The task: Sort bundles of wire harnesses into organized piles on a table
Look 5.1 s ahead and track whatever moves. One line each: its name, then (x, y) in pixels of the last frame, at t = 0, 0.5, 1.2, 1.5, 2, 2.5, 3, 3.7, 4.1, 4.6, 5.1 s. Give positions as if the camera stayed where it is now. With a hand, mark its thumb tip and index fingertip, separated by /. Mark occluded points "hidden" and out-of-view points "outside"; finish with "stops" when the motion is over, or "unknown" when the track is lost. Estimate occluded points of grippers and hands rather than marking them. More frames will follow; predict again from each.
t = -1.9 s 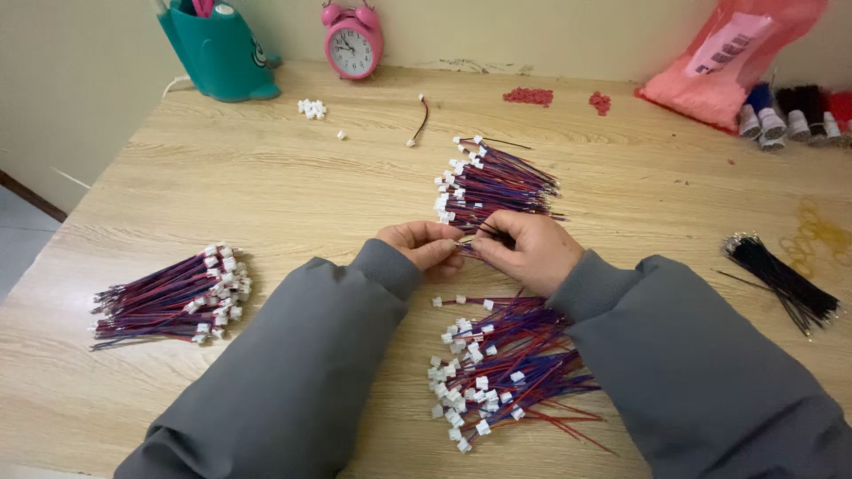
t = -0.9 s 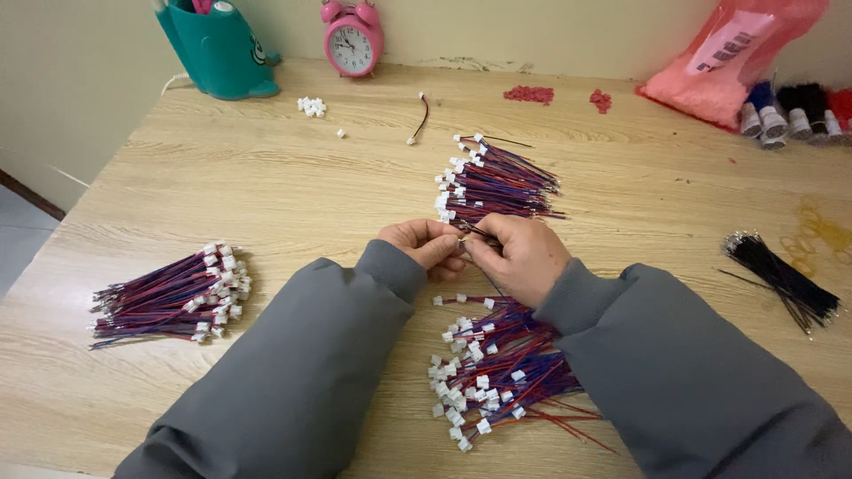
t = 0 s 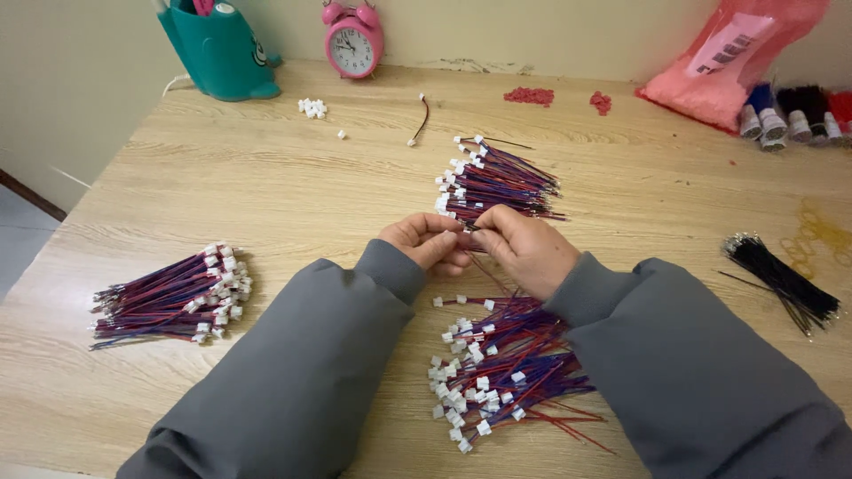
red and blue wire harness with white connector: (479, 258) (478, 258) (480, 257) (477, 252) (474, 245) (472, 244) (472, 244) (485, 253) (466, 239) hidden hidden
red and blue wire harness with white connector: (453, 301) (453, 301) (453, 301) (453, 301) (453, 301) (453, 301) (453, 301) (453, 301) (453, 301) (450, 296) (469, 260)
few thin black wires: (477, 228) (484, 233) (493, 231) (492, 234) (490, 232) (487, 231) (488, 232) (503, 199) (483, 234) (481, 237) (468, 246)
left hand: (452, 237)/(459, 227) (458, 236)/(457, 236) (450, 237)/(459, 227) (453, 235)/(460, 233) (455, 229)/(459, 238) (452, 225)/(456, 234) (452, 226)/(457, 237) (445, 217)/(444, 227) (453, 236)/(447, 213) (445, 302)/(440, 284) (455, 257)/(457, 245)
right hand: (481, 237)/(477, 233) (475, 238)/(476, 232) (478, 239)/(475, 236) (478, 242)/(477, 238) (474, 241)/(481, 241) (476, 238)/(480, 241) (474, 239)/(481, 241) (497, 203)/(493, 205) (481, 243)/(487, 243) (479, 244)/(475, 246) (474, 254)/(472, 257)

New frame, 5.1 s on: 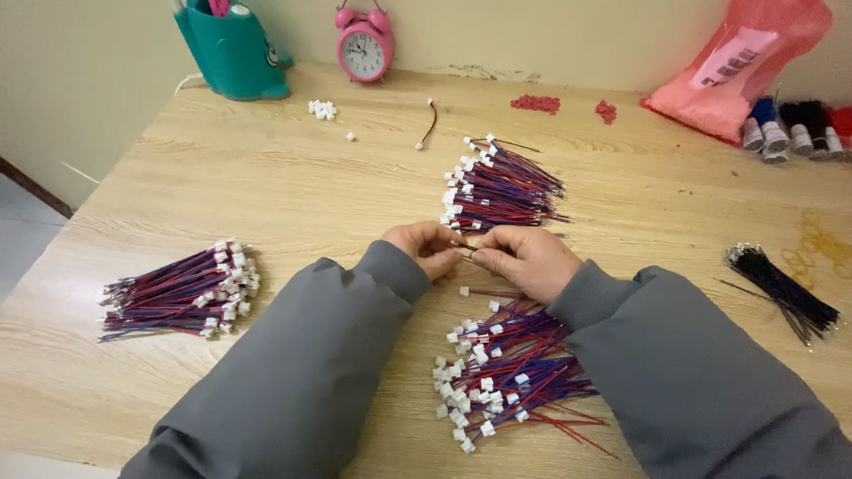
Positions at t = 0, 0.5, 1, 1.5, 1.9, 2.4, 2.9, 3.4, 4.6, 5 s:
red and blue wire harness with white connector: (475, 261) (478, 258) (480, 251) (478, 250) (479, 250) (480, 249) (479, 250) (480, 235) hidden hidden
red and blue wire harness with white connector: (490, 293) (490, 293) (490, 293) (490, 293) (490, 293) (490, 293) (490, 293) (490, 293) (475, 253) (475, 253)
few thin black wires: (473, 247) (475, 243) (503, 231) (503, 231) (503, 231) (502, 232) (497, 235) (504, 208) hidden hidden
left hand: (459, 259)/(462, 247) (460, 250)/(461, 243) (458, 246)/(464, 236) (455, 246)/(461, 234) (456, 246)/(462, 234) (455, 245)/(462, 233) (459, 248)/(466, 235) (458, 240)/(456, 219) (451, 244)/(458, 238) (452, 242)/(458, 238)
right hand: (479, 256)/(476, 259) (478, 248)/(474, 247) (485, 246)/(483, 240) (481, 248)/(481, 242) (482, 247)/(483, 244) (480, 245)/(483, 245) (480, 245)/(482, 247) (498, 216)/(491, 214) (479, 253)/(479, 254) (482, 249)/(479, 249)

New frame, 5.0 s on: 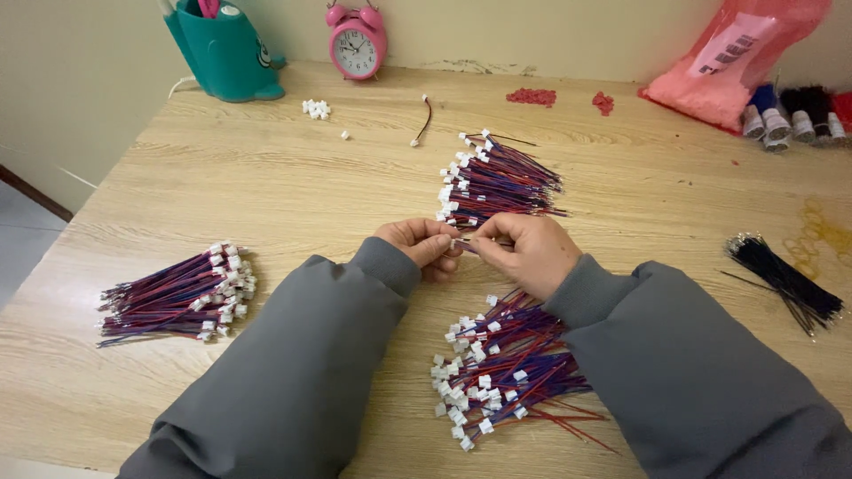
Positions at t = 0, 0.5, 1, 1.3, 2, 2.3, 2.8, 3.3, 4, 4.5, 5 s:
loose pile of red and blue wire harnesses: (506, 369) (506, 369) (506, 369) (506, 369) (506, 369) (506, 369) (506, 369) (527, 354) (514, 331) (510, 334) (507, 332)
small bunch of black wires: hidden hidden hidden hidden hidden hidden hidden hidden (753, 261) (760, 262) (813, 235)
left hand: (449, 240)/(455, 235) (449, 238)/(455, 234) (453, 242)/(457, 236) (456, 242)/(459, 236) (502, 307)/(505, 295) (498, 309)/(497, 300) (473, 275)/(477, 271) (502, 385)/(509, 288) (478, 374)/(516, 297) (489, 343)/(494, 268) (487, 316)/(487, 258)
right hand: (478, 245)/(475, 246) (479, 246)/(475, 247) (474, 246)/(475, 247) (472, 249)/(472, 247) (510, 253)/(499, 251) (520, 243)/(509, 235) (566, 242)/(561, 234) (780, 286)/(786, 271) (745, 278)/(773, 273) (765, 266)/(781, 295) (820, 245)/(814, 254)

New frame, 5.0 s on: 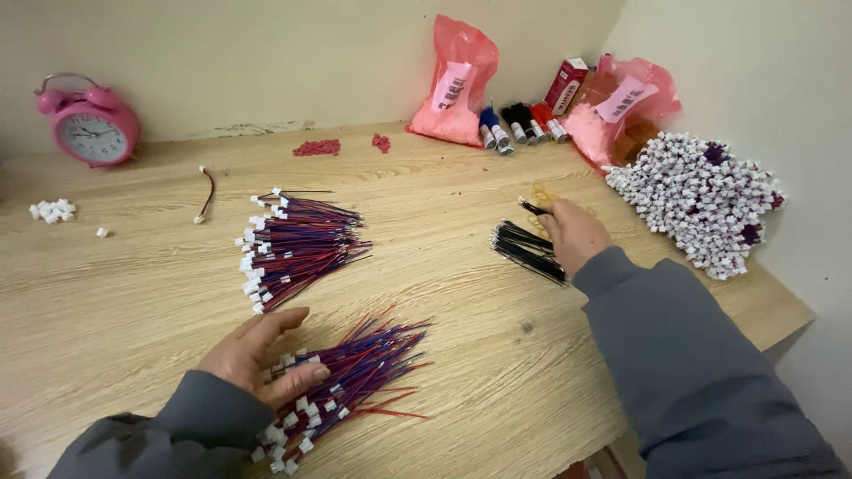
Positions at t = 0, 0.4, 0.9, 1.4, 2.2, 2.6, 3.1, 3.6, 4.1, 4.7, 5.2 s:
small bunch of black wires: (537, 210) (533, 205) (510, 223) (489, 271) (317, 298) (326, 264) (316, 283) (318, 298) (316, 291) stops
red and blue wire harness with white connector: hidden hidden hidden hidden hidden hidden (316, 335) (319, 320) (314, 321) stops
left hand: (320, 370)/(306, 313) (319, 367)/(302, 315) (321, 365)/(305, 312) (323, 363)/(306, 313) (292, 282)/(288, 245) (273, 318)/(272, 304) (282, 353)/(283, 338) (287, 316)/(288, 308) (285, 314)/(287, 309) (290, 310)/(292, 305) (288, 309)/(293, 302)
right hand: (542, 216)/(543, 223) (532, 211)/(531, 226) (510, 224)/(528, 245) (477, 299)/(490, 287) (302, 315)/(312, 299) (322, 271)/(327, 263) (309, 290)/(313, 300) (306, 307)/(316, 312) (298, 306)/(301, 306) stops

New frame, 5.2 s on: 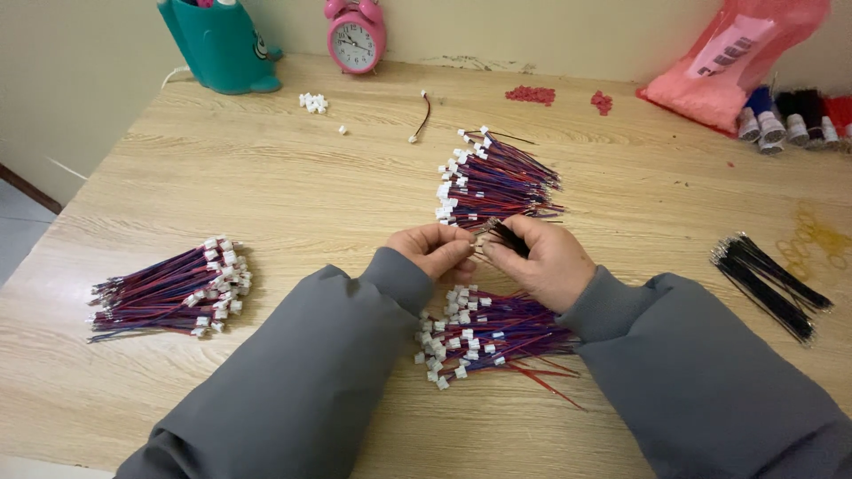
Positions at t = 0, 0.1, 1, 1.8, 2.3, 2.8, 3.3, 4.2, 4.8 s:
small bunch of black wires: (507, 237) (506, 238) (503, 238) (511, 223) (534, 192) (491, 243) (492, 247) (499, 246) (506, 241)
left hand: (467, 245)/(471, 241) (461, 243)/(470, 239) (462, 241)/(469, 238) (464, 236)/(469, 230) (472, 279)/(472, 244) (471, 296)/(474, 284) (472, 257)/(472, 248) stops
right hand: (487, 249)/(489, 243) (487, 251)/(488, 245) (486, 247)/(489, 245) (497, 221)/(492, 225) (529, 199)/(530, 203) (490, 242)/(494, 262) (487, 252)/(488, 263) (493, 253)/(491, 255) (489, 250)/(489, 250)

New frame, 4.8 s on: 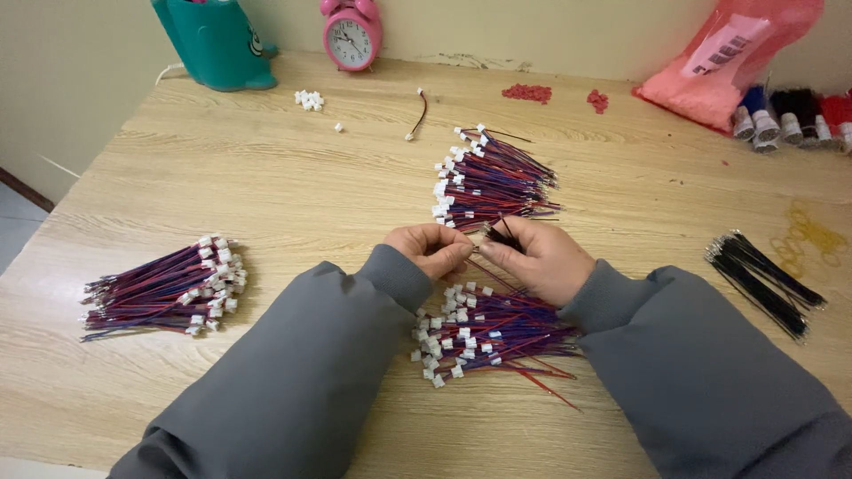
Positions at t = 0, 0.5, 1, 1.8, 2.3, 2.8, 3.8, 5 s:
small bunch of black wires: (502, 238) (504, 238) (503, 237) (554, 190) (508, 259) (509, 268) (502, 242) (509, 237)
red and blue wire harness with white connector: (493, 271) (482, 255) (481, 252) (490, 252) (486, 255) (493, 254) hidden hidden
left hand: (467, 249)/(468, 246) (460, 245)/(466, 232) (462, 245)/(464, 228) (450, 235)/(450, 224) (468, 257)/(473, 246) (474, 269)/(477, 234) (476, 252)/(476, 240) (465, 242)/(474, 235)
right hand: (485, 247)/(486, 248) (488, 245)/(489, 248) (483, 242)/(493, 250) (534, 183)/(526, 199) (494, 294)/(510, 276) (500, 291)/(508, 282) (491, 249)/(486, 248) (491, 251)/(493, 243)

